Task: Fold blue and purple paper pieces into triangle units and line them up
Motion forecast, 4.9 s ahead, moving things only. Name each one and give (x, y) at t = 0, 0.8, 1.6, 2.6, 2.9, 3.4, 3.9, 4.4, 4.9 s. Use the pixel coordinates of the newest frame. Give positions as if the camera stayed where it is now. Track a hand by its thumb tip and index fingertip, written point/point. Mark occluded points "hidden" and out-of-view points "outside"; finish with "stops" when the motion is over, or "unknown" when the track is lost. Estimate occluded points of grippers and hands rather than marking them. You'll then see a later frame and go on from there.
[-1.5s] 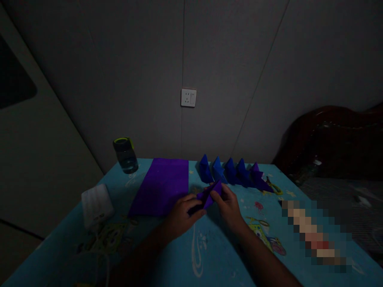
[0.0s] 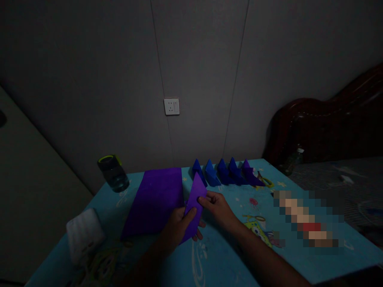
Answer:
purple folded paper boat: (194, 206) (197, 202) (181, 194) (190, 207) (190, 206) (189, 204) (194, 205) (193, 211) (191, 211)
left hand: (198, 207)/(200, 216) (200, 210)/(201, 218) (187, 199)/(193, 206) unknown
right hand: (198, 200)/(197, 205) (198, 199)/(200, 208) (197, 198)/(195, 208) (190, 215)/(200, 233) (191, 216)/(201, 233) (195, 205)/(197, 239) (196, 199)/(196, 204) (195, 203)/(193, 201) (192, 209)/(195, 212)

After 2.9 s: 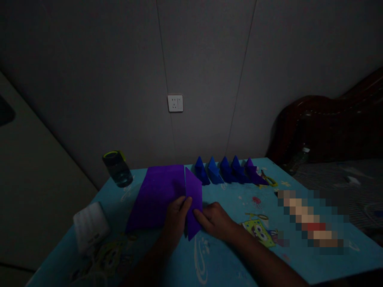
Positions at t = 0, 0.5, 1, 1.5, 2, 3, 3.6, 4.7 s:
purple folded paper boat: (193, 203) (192, 200) (197, 201) (196, 207) (194, 207) (184, 195) (277, 220) (276, 216)
left hand: (192, 196)/(188, 210) (185, 196)/(194, 197) (192, 197)/(193, 188) (194, 200)/(197, 195) (190, 198)/(194, 194) unknown
right hand: (194, 212)/(204, 229) (198, 202)/(200, 235) (199, 196)/(199, 201) (198, 200)/(196, 198) (195, 205)/(198, 208) (195, 220)/(195, 217) (298, 250)/(290, 244) (236, 237)/(227, 235)

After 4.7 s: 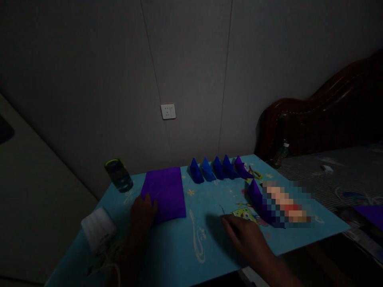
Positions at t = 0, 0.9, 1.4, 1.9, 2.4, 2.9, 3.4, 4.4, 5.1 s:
purple paper sheet: (163, 193) (159, 193) (179, 196) (189, 201) (193, 212) (192, 212) (190, 206) (197, 215) (196, 218)
left hand: (155, 198)/(150, 196) (149, 199)/(146, 194) (154, 192)/(153, 188) (170, 200)/(170, 189) (166, 202)/(173, 197) (165, 200)/(170, 190) (174, 203)/(172, 192) (183, 218)/(193, 210) (191, 224)/(194, 214)
right hand: (225, 220)/(219, 221) (173, 183)/(175, 182) (196, 182)/(199, 182) (206, 186)/(209, 184) (211, 186)/(208, 183) (206, 196)/(206, 186) (206, 195)/(207, 186) (204, 197)/(204, 188) (203, 203)/(199, 199)

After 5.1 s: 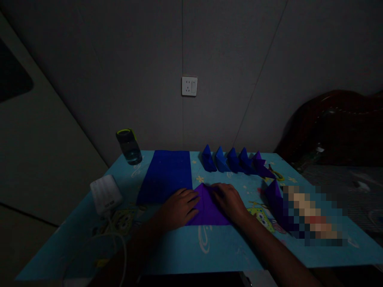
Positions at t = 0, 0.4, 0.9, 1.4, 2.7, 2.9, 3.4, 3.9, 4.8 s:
purple paper sheet: (205, 206) (202, 206) (203, 205) (203, 206) (206, 206) (210, 204) (208, 200) (205, 199) (205, 201)
left hand: (199, 212)/(203, 202) (198, 210)/(203, 200) (193, 220)/(201, 207) (188, 205)/(195, 192) (189, 204)/(197, 195) (190, 205)/(196, 197) (189, 203)/(195, 197) (191, 202)/(196, 198) (194, 202)/(195, 198)
right hand: (213, 192)/(209, 188) (207, 229)/(201, 200) (212, 213)/(205, 204) (210, 201)/(208, 200) (247, 175)/(239, 162) (230, 193)/(222, 179) (229, 184)/(225, 176) (221, 198)/(217, 181) (214, 199)/(213, 199)

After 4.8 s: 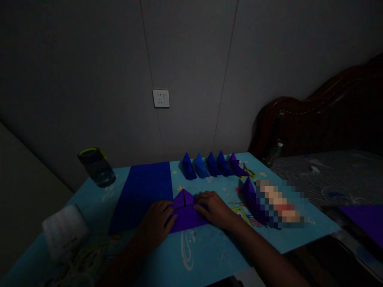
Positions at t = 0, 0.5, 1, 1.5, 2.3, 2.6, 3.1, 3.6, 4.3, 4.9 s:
purple paper sheet: (186, 212) (185, 213) (185, 212) (185, 212) (186, 207) (189, 196) (186, 187) stops
left hand: (175, 215)/(176, 212) (174, 212)/(172, 203) (173, 213)/(172, 203) (174, 214)/(172, 204) (172, 207)/(169, 202) (166, 195)/(161, 182) (162, 189)/(161, 186) (171, 194)/(167, 183) (169, 194)/(164, 184) (168, 194)/(168, 190)
right hand: (194, 208)/(194, 208) (193, 209)/(193, 197) (193, 212)/(192, 198) (194, 209)/(193, 203) (198, 201)/(201, 200) (203, 191)/(206, 186) (205, 185)/(210, 175) (209, 182)/(209, 176) (209, 184)/(206, 178) (207, 184)/(206, 187)

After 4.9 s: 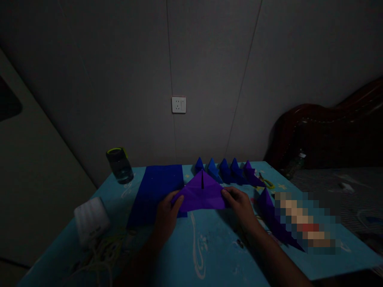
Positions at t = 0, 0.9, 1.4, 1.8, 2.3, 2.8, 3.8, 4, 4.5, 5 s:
purple paper sheet: (202, 194) (202, 188) (199, 187) (201, 189) (200, 189) (200, 187) (198, 189) (197, 188) (194, 192) (194, 198)
left hand: (183, 196)/(182, 192) (184, 200)/(185, 188) (176, 196)/(178, 190) (178, 196)/(181, 192) (181, 199)/(184, 193) (181, 197)/(181, 190) (183, 199)/(183, 188) (184, 202)/(186, 190) (190, 206)/(198, 196) (187, 200)/(189, 199)
right hand: (222, 191)/(220, 194) (228, 189)/(223, 181) (222, 195)/(219, 190) (227, 194)/(223, 191) (224, 192)/(221, 188) (224, 190)/(224, 184) (220, 195)/(217, 191) (215, 197)/(212, 195) (206, 202)/(205, 202) (211, 201)/(212, 187)

